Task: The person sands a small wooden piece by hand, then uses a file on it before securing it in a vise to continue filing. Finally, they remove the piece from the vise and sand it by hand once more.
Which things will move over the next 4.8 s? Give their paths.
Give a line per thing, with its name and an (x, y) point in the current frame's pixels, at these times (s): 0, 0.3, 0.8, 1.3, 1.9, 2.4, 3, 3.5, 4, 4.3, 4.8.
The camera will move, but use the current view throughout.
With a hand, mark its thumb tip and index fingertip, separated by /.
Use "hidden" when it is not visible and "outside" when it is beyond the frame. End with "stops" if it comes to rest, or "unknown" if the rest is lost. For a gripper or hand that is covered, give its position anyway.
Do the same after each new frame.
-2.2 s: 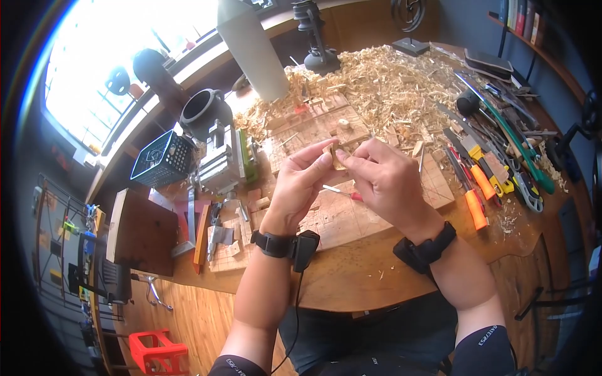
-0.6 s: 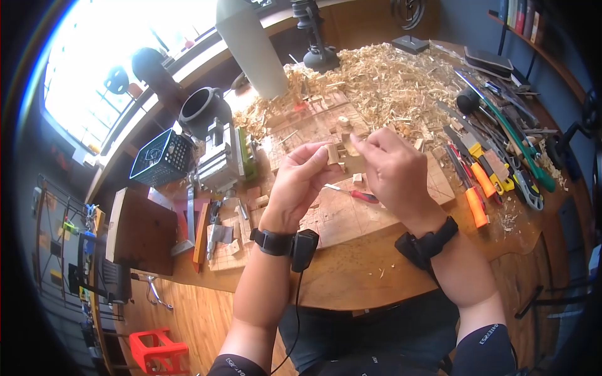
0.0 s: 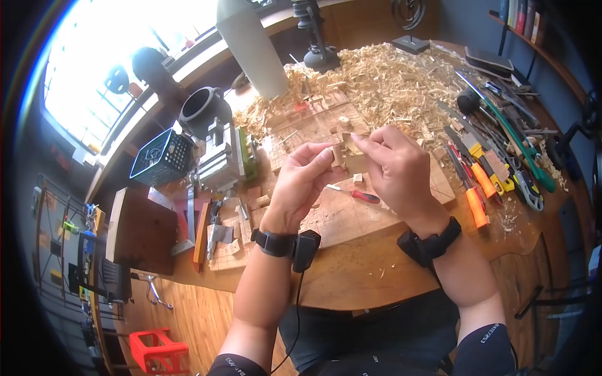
small square of sandpaper: (355, 156) (350, 154) (345, 155) (340, 157) (333, 162) (350, 157) (339, 156) (344, 152) (349, 152) (343, 148) (344, 147)
left hand: (324, 149)/(331, 147) (322, 148)/(329, 146) (320, 144)/(333, 139) (319, 147)/(337, 140) (322, 152)/(338, 143) (320, 149)/(334, 141) (319, 147)/(333, 139) (326, 151)/(339, 141) (332, 159)/(333, 150) stops
right hand: (366, 154)/(355, 139) (361, 163)/(349, 152) (359, 162)/(352, 155) (354, 171)/(341, 159) (351, 173)/(335, 162) (362, 160)/(352, 146) (353, 170)/(338, 158) (356, 165)/(342, 153) stops

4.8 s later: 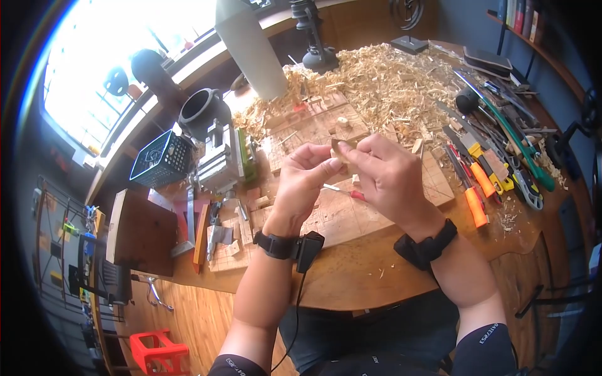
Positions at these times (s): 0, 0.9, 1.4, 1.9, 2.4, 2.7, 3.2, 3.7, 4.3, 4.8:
small square of sandpaper: (342, 148) (357, 142) (349, 146) (346, 157) (348, 146) (343, 157) (339, 154) (341, 156) (361, 144) (355, 152)
right hand: (359, 164)/(342, 149) (360, 144)/(351, 140) (352, 152)/(343, 139) (359, 162)/(344, 150) (360, 162)/(345, 147) (358, 164)/(343, 149) (358, 164)/(341, 146) (357, 168)/(343, 149) (368, 151)/(355, 138) (356, 153)/(346, 139)

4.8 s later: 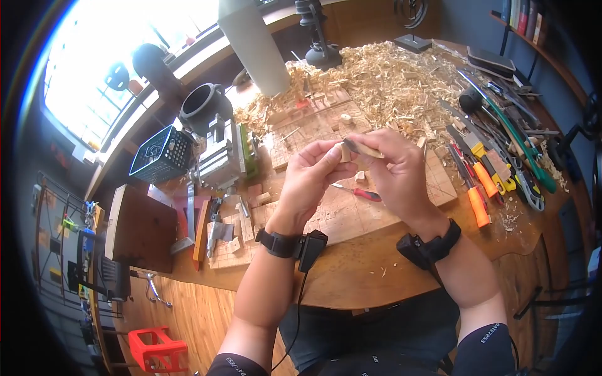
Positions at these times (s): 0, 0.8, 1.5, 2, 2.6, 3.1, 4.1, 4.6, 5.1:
small square of sandpaper: (360, 149) (348, 165) (351, 168) (347, 176) stops
left hand: (334, 146)/(344, 144) (336, 158)/(344, 150) (341, 150)/(350, 146) (339, 150)/(349, 143) (342, 154)/(350, 148) (340, 153)/(350, 148) (345, 158)/(357, 153) (351, 157)/(358, 148) (349, 157)/(357, 145)
right hand: (361, 150)/(351, 136) (367, 161)/(344, 139) (357, 146)/(348, 141) (350, 153)/(354, 157) (348, 158)/(353, 165) (351, 155)/(354, 163) (355, 151)/(360, 160) (358, 146)/(362, 162) (352, 152)/(354, 164)

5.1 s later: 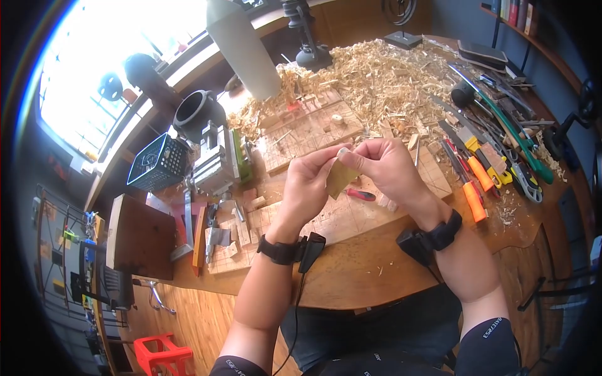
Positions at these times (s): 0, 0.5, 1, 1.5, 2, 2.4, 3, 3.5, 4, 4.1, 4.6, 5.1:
left hand: (340, 158)/(348, 146) (332, 152)/(341, 142) (336, 158)/(345, 152) (336, 158)/(343, 155) (328, 151)/(339, 148) (328, 151)/(339, 148) (344, 169)/(345, 154) (341, 166)/(346, 158) (335, 161)/(342, 152) (336, 163)/(341, 152) (332, 161)/(339, 152) (337, 169)/(345, 157)
right hand: (342, 153)/(345, 165) (345, 154)/(347, 161) (341, 159)/(347, 163) (343, 155)/(347, 161) (342, 161)/(347, 168) (338, 177)/(345, 182) (342, 156)/(350, 164) (343, 157)/(350, 164) (338, 167)/(346, 172) (340, 161)/(348, 167) (345, 153)/(349, 163) (346, 155)/(352, 165)

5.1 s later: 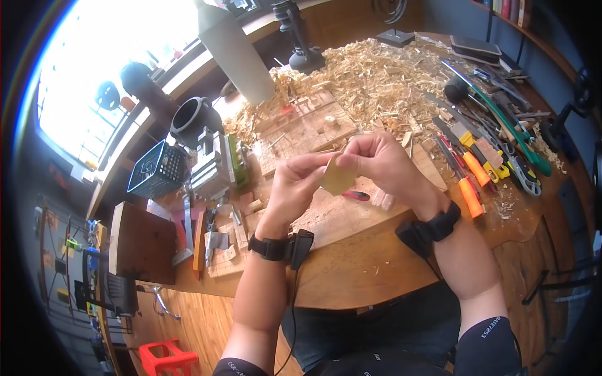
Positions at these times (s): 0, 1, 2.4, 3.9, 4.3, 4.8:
small square of sandpaper: (338, 177) (340, 164) (329, 187) (334, 176) (337, 163) (335, 152)
left hand: (329, 170)/(336, 158) (314, 148)/(323, 136) (316, 154)/(320, 144) (325, 164)/(330, 152) (330, 166)/(332, 151) (331, 163)/(331, 151)
right hand: (336, 156)/(343, 165) (341, 144)/(346, 157) (326, 179)/(338, 181) (334, 153)/(325, 169) (340, 149)/(328, 167) (342, 145)/(333, 168)

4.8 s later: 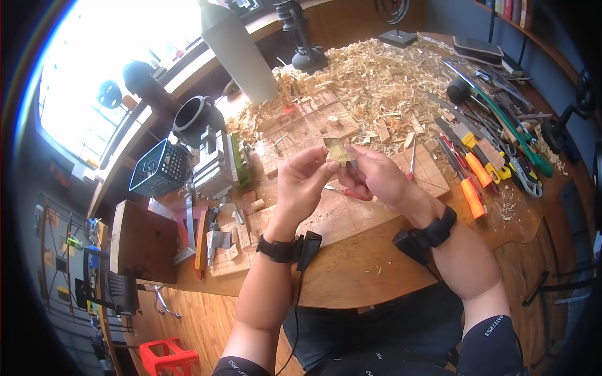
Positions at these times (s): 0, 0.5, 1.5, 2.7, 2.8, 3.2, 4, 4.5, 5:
small wooden piece: (328, 156) (327, 155) (333, 159) (328, 155) (325, 156) (333, 154) (311, 142) (307, 137) (300, 137)
small square of sandpaper: (339, 152) (340, 156) (345, 149) (344, 162) (342, 164) (341, 153) (338, 184) (332, 202) (332, 202)
small red-handled file: (345, 192) (345, 192) (345, 192) (345, 192) (345, 192) (345, 192) (345, 192) (324, 190) (330, 178)
left hand: (334, 163)/(335, 151) (333, 159)/(331, 150) (339, 162)/(334, 159) (319, 158)/(327, 164) (317, 158)/(325, 164) (324, 155)/(331, 159) (305, 144)/(311, 149) (297, 142)/(305, 147) (290, 140)/(301, 140)
right hand: (345, 145)/(337, 168) (341, 146)/(340, 151) (340, 154)/(338, 152) (339, 158)/(332, 156) (341, 158)/(331, 154) (342, 160)/(337, 160) (348, 186)/(345, 181) (348, 190)/(347, 188) (346, 176)/(359, 171)

